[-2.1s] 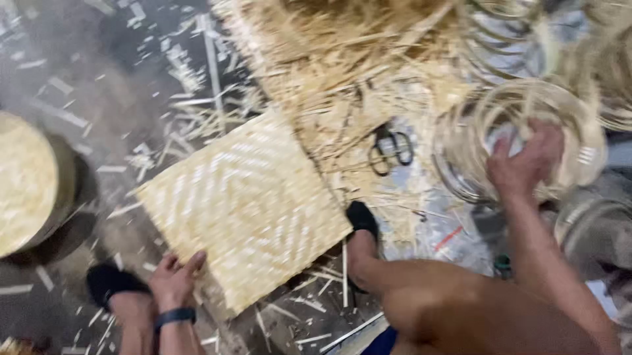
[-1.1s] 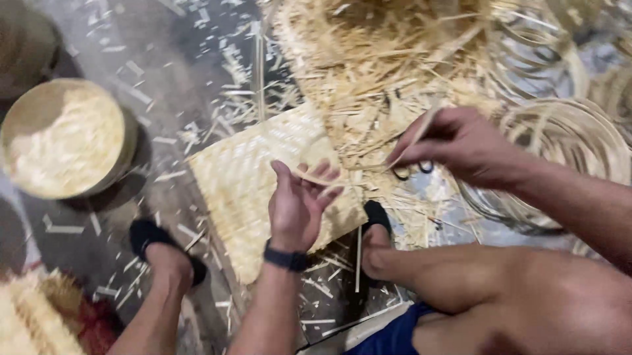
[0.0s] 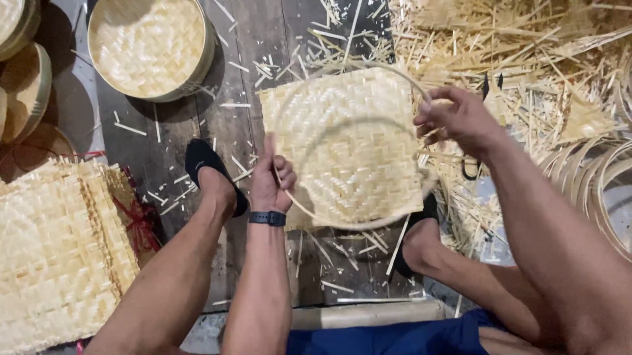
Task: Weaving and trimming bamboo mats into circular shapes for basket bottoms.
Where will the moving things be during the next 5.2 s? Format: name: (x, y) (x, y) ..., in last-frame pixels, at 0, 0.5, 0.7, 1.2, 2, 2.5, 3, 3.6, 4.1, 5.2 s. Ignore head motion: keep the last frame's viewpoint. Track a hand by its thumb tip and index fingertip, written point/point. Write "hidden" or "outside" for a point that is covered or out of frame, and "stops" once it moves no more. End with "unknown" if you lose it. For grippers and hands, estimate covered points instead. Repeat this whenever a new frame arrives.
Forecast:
woven bamboo mat: (344, 150) (344, 150) (344, 150) (344, 150) (329, 153) (337, 137) (338, 147) (334, 151) stops
bamboo hoop: (351, 144) (337, 148) (338, 152) (338, 152) (331, 159) (340, 147) (338, 154) (333, 157) stops
left hand: (265, 146)/(271, 134) (273, 161)/(265, 150) (274, 165)/(272, 161) (276, 165)/(274, 158) (310, 110)/(305, 92) (324, 86)/(323, 86) (326, 87)/(323, 96) (327, 92)/(324, 97) (332, 85)/(326, 95) (324, 89)/(315, 104)
right hand: (423, 103)/(419, 109) (399, 131)/(402, 120) (402, 128)/(403, 124) (399, 130)/(406, 127) (388, 142)/(394, 138) (314, 221)/(311, 186) (344, 96)/(343, 95) (372, 105)/(369, 97) (371, 93)/(372, 119) (356, 76)/(351, 97)

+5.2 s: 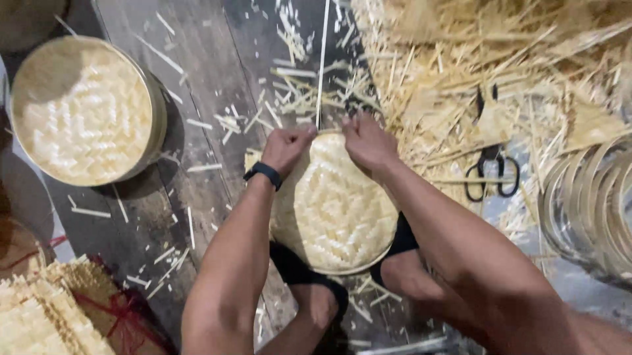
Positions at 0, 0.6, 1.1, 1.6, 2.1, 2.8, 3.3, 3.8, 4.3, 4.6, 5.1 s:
woven bamboo mat: (334, 202) (334, 208) (327, 212) (331, 200) (331, 204) (333, 187) (341, 202) (353, 210) (344, 211) (351, 208) (352, 199)
bamboo hoop: (334, 202) (334, 206) (327, 212) (331, 202) (331, 205) (333, 185) (343, 205) (353, 213) (345, 214) (351, 211) (354, 203)
round wooden mold: hidden hidden hidden hidden hidden hidden (348, 206) (360, 213) (347, 212) (353, 211) (356, 198)
black scissors: (491, 153) (491, 153) (491, 153) (491, 153) (491, 153) (491, 153) (491, 153) (477, 159) (485, 201) (472, 224) (430, 169)
left hand: (313, 128)/(306, 143) (271, 153)/(270, 160) (262, 164)/(265, 172) (260, 163)/(260, 180) (246, 231)/(241, 232) (224, 215)/(246, 207) (216, 195)/(249, 194) (315, 192)/(307, 191) (318, 169)/(301, 163) (323, 168)/(298, 162) (404, 212)/(340, 194)
right hand: (348, 113)/(345, 131) (313, 122)/(329, 133) (347, 120)/(351, 128) (365, 125)/(369, 137) (573, 186)/(583, 182) (442, 158)/(415, 168) (425, 179)/(426, 167) (466, 193)/(488, 179) (481, 222)/(486, 235) (473, 250)/(485, 235) (438, 194)/(461, 177)

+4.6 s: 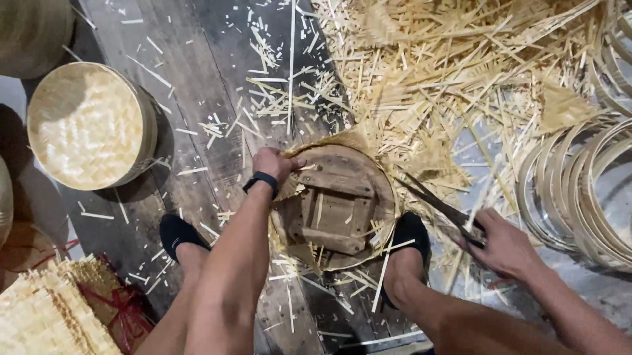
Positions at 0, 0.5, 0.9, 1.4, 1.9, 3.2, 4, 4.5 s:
woven bamboo mat: (334, 202) (326, 191) (329, 199) (329, 201) (325, 196) (326, 215) stops
round wooden mold: (336, 205) (328, 189) (332, 195) (332, 199) (328, 198) (326, 213) stops
black scissors: (449, 212) (400, 158) (404, 157) (398, 154) (398, 151) (394, 166) (361, 156) (359, 155)
left hand: (303, 164)/(282, 160) (376, 201)/(313, 185) (368, 218)/(324, 186) (360, 240)/(336, 193) (371, 223)/(327, 183) (341, 253)/(342, 204) (365, 245)/(337, 200) (346, 258)/(340, 208)
right hand: (453, 240)/(470, 225) (414, 183)/(438, 166) (420, 174)/(439, 167) (424, 172)/(438, 163) (420, 171)/(436, 160) (417, 168)/(426, 143) (394, 163)/(409, 149) (395, 163)/(406, 151)

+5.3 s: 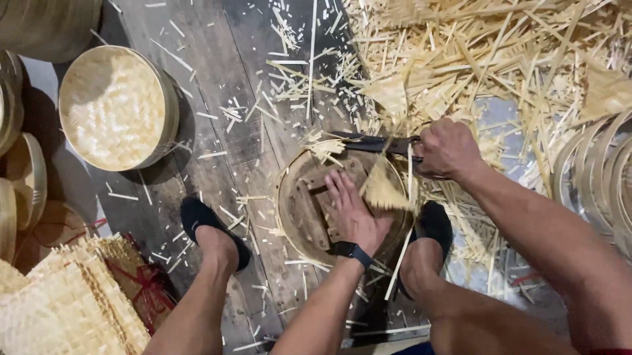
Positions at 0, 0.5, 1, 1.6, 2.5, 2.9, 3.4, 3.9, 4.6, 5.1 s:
woven bamboo mat: (342, 203) (339, 202) (332, 200) (330, 203) (340, 211) (341, 205) (349, 210) (344, 206) (343, 210) (346, 179)
bamboo hoop: (342, 203) (339, 202) (332, 200) (330, 203) (340, 211) (341, 205) (349, 210) (344, 206) (343, 210) (346, 179)
round wooden mold: (338, 204) (335, 202) (332, 200) (330, 203) (339, 211) (340, 205) (352, 214) (345, 210) (342, 212) (346, 181)
black scissors: (380, 144) (377, 144) (389, 148) (418, 123) (378, 150) (477, 81) (472, 95) stops
left hand: (391, 212)/(341, 170) (389, 218)/(342, 173) (374, 215)/(342, 173) (363, 232)/(355, 185) (343, 257)/(373, 225) (358, 229)/(366, 208) (362, 150)/(347, 151) (303, 159)/(296, 164) (283, 224)/(283, 222) (332, 237)/(326, 238)
right hand: (417, 152)/(433, 140) (413, 165)/(426, 145) (424, 159)/(436, 148) (444, 147)/(461, 146) (417, 160)/(433, 152) (465, 134)/(495, 129) (398, 192)/(404, 193) (402, 201)/(412, 198) (396, 213)/(405, 201) (405, 198)/(409, 201)

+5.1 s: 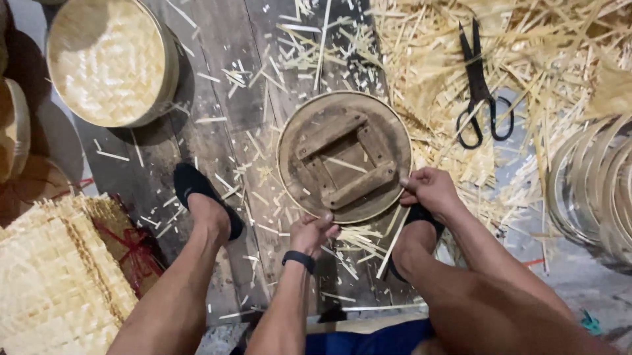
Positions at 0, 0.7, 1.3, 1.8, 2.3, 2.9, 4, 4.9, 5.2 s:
woven bamboo mat: (345, 158) (319, 138) (239, 113) (327, 143) (328, 133) (106, 54) (118, 60) stops
bamboo hoop: (345, 158) (322, 135) (239, 113) (327, 143) (328, 133) (106, 54) (118, 60) stops
round wooden mold: (345, 160) (330, 131) (413, 160) (339, 143) stops
woven bamboo mat: (49, 281) (49, 281) (49, 281) (49, 281) (49, 281) (49, 281) outside (41, 318) (36, 310)
left hand: (327, 216)/(320, 216) (306, 197)/(288, 185) (162, 142)/(200, 162) (249, 116)/(244, 117) (388, 185)/(387, 159) (158, 105)/(161, 89) (124, 211)/(95, 200) (165, 268)/(99, 276) (160, 266)/(102, 267)
right hand: (403, 180)/(406, 183) (328, 176)/(337, 155) (462, 165)/(424, 156) (421, 178)/(406, 187) (419, 179)/(412, 183) (418, 177)/(415, 184) (419, 170)/(417, 179) stops

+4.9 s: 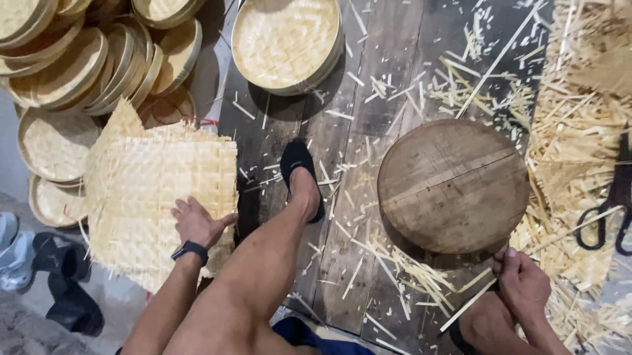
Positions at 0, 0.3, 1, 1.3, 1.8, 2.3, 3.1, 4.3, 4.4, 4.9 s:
woven bamboo mat: (163, 202) (168, 194) (79, 157) (373, 74) (463, 191) (458, 187) (454, 186) (465, 188) stops
bamboo hoop: hidden hidden hidden hidden hidden hidden hidden outside outside (501, 167)
left hand: (236, 215)/(186, 194) (236, 211)/(194, 188) (275, 201)/(269, 159) (353, 207)/(368, 174) (399, 182)/(381, 164) (394, 182)/(378, 176) (388, 178)/(379, 170) (505, 177)/(514, 183) (459, 153)/(486, 154) (383, 136)/(384, 146)
right hand: (510, 248)/(500, 254) (510, 245)/(499, 251) (506, 247)/(491, 254) (561, 237)/(525, 231) (521, 218)/(530, 224) (452, 223)/(461, 191) (474, 222)/(488, 192) outside outside outside

